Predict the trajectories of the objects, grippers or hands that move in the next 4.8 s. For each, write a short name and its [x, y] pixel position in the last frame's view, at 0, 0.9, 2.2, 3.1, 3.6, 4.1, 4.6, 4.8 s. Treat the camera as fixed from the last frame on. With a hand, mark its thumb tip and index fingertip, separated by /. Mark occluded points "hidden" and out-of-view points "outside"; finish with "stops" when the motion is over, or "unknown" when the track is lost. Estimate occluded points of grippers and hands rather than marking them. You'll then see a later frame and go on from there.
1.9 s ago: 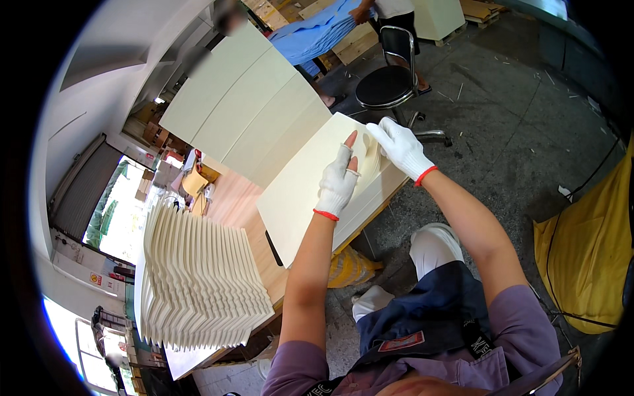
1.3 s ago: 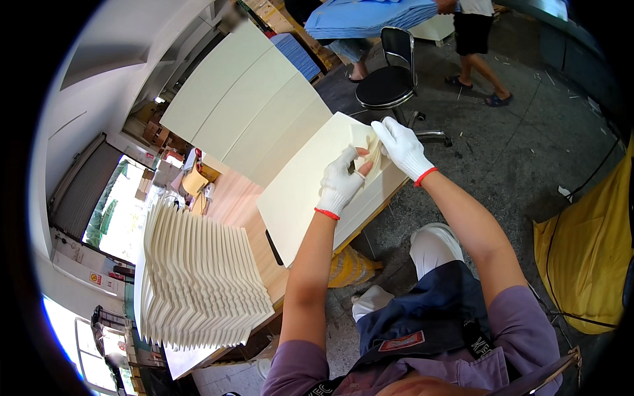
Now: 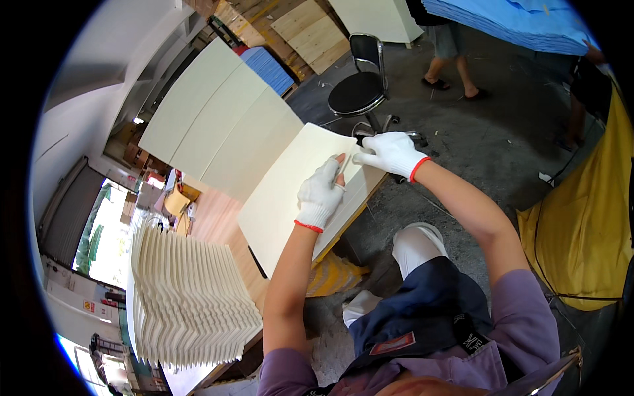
right hand: [357, 159]/[373, 151] [351, 136]/[358, 146] [351, 136]/[360, 147] [361, 153]/[376, 152] [350, 141]/[354, 145] stops

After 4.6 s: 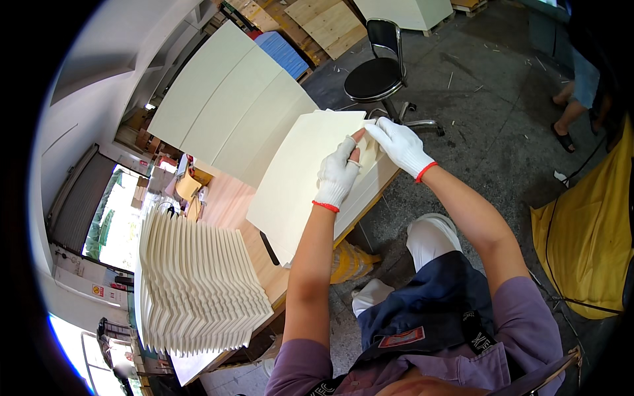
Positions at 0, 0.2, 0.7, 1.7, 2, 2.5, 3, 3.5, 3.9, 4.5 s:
left hand: [364, 154]/[364, 141] [366, 157]/[366, 144] [365, 153]/[366, 142] [362, 153]/[360, 141] [365, 156]/[364, 143] [365, 155]/[364, 142] [365, 155]/[365, 142] [365, 154]/[365, 142] [371, 160]/[369, 144] [359, 169]/[355, 149]
right hand: [372, 127]/[375, 131] [374, 126]/[375, 129] [373, 126]/[378, 133] [373, 143]/[382, 136] [374, 127]/[375, 132] [373, 130]/[375, 132] [374, 130]/[379, 134] [374, 130]/[381, 135] [375, 130]/[382, 135] [355, 138]/[352, 141]

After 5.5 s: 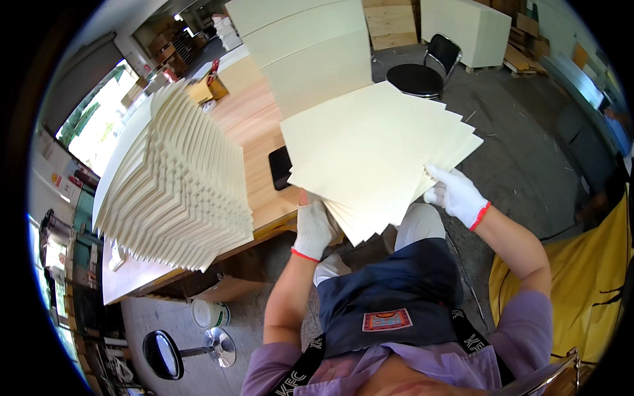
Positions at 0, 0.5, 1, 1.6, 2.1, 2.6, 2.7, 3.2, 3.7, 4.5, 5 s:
bunch of cream paper sheets: [374, 153] [292, 118] [91, 113] [117, 140] stops
left hand: [305, 187]/[330, 180] [253, 197]/[244, 179] [79, 166]/[80, 158] [101, 161]/[105, 159] [90, 223]/[96, 206] [384, 127]/[388, 118] [390, 125]/[392, 119] [396, 130]/[398, 120] [398, 124]/[400, 113] [398, 126]/[401, 116] [400, 130]/[402, 118]
right hand: [428, 164]/[423, 164] [386, 129]/[374, 114] [233, 146]/[225, 155] [322, 144]/[310, 154] [399, 142]/[387, 148] [419, 124]/[431, 129] [415, 126]/[429, 123] [417, 104]/[415, 114] [417, 108]/[414, 112] stops

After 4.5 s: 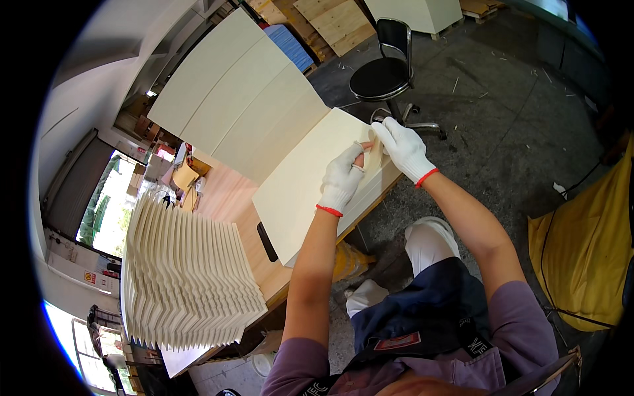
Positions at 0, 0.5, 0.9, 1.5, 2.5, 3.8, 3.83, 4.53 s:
right hand: [379, 130]/[380, 131] [380, 130]/[378, 130] [378, 128]/[383, 132] [385, 127]/[394, 132] [383, 130]/[387, 139] unknown

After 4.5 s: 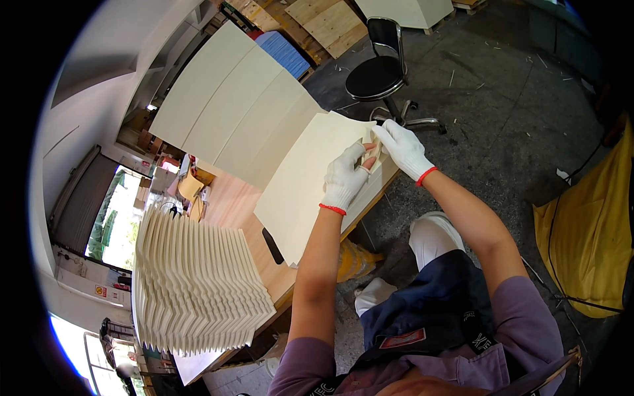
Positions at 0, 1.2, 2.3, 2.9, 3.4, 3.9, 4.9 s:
right hand: [377, 128]/[384, 137] [379, 132]/[383, 136] [379, 134]/[382, 135] [379, 133]/[386, 137] [396, 131]/[396, 129] [371, 145]/[382, 140] [379, 133]/[380, 136]

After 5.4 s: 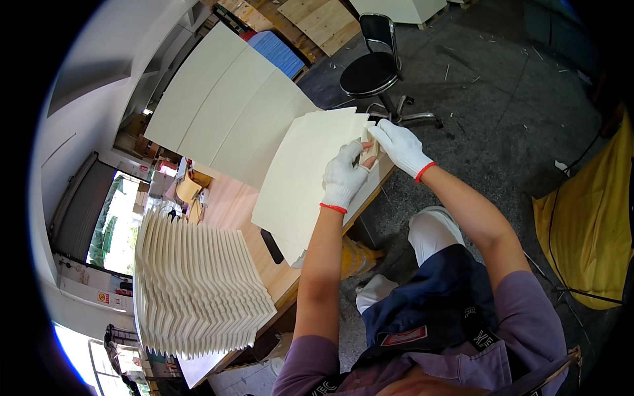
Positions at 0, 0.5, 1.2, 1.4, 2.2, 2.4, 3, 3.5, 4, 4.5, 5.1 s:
bunch of cream paper sheets: [305, 177] [304, 178] [316, 173] [316, 168] [265, 219] [123, 263] [130, 278] stops
left hand: [368, 158]/[367, 145] [365, 155]/[364, 137] [353, 239]/[355, 226] [353, 234]/[357, 223] [248, 299]/[250, 282] [146, 323]/[143, 310] [130, 291]/[131, 286] [126, 292]/[132, 287] [209, 318]/[197, 298] [357, 157]/[358, 149] [360, 160]/[361, 148]
right hand: [373, 130]/[378, 133] [370, 128]/[378, 135] [347, 162]/[350, 170] [352, 155]/[354, 160] [348, 154]/[338, 171] [264, 206]/[254, 214] [310, 228]/[305, 236] [325, 214]/[317, 227] [395, 166]/[385, 170] [379, 148]/[400, 145] [369, 126]/[376, 134]

